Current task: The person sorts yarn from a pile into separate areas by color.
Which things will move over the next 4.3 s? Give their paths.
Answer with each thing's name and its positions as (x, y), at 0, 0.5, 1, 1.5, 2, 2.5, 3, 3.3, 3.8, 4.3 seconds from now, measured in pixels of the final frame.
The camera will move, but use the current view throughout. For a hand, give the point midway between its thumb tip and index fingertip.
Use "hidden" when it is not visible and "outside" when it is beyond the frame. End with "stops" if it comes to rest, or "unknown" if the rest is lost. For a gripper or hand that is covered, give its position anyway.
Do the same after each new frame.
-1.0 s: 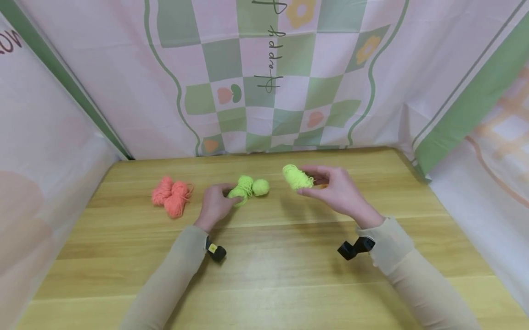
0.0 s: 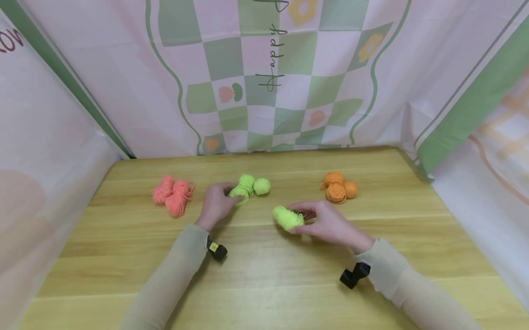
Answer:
small lime green yarn skein: (288, 218) (287, 232) stops
large lime green yarn skein: (242, 188) (242, 188) (242, 188) (242, 188) (241, 188) (238, 186) (246, 189) (261, 203) (273, 252) (275, 254)
left hand: (252, 191) (252, 191) (252, 191) (252, 191) (250, 190) (247, 187) (254, 192) (268, 207) (279, 252) (282, 254)
right hand: (300, 220) (299, 233) stops

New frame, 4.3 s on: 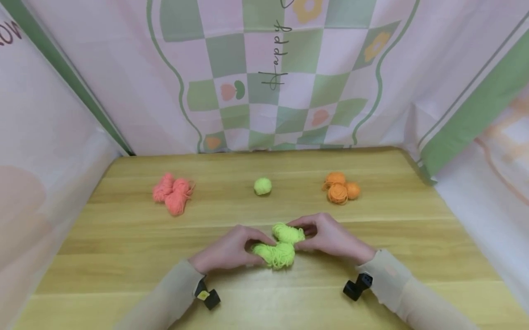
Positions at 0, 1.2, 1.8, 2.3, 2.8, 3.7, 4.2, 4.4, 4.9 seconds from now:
left hand: (283, 255) (263, 177) (275, 179) (277, 182) (277, 183) (275, 183) (274, 179) stops

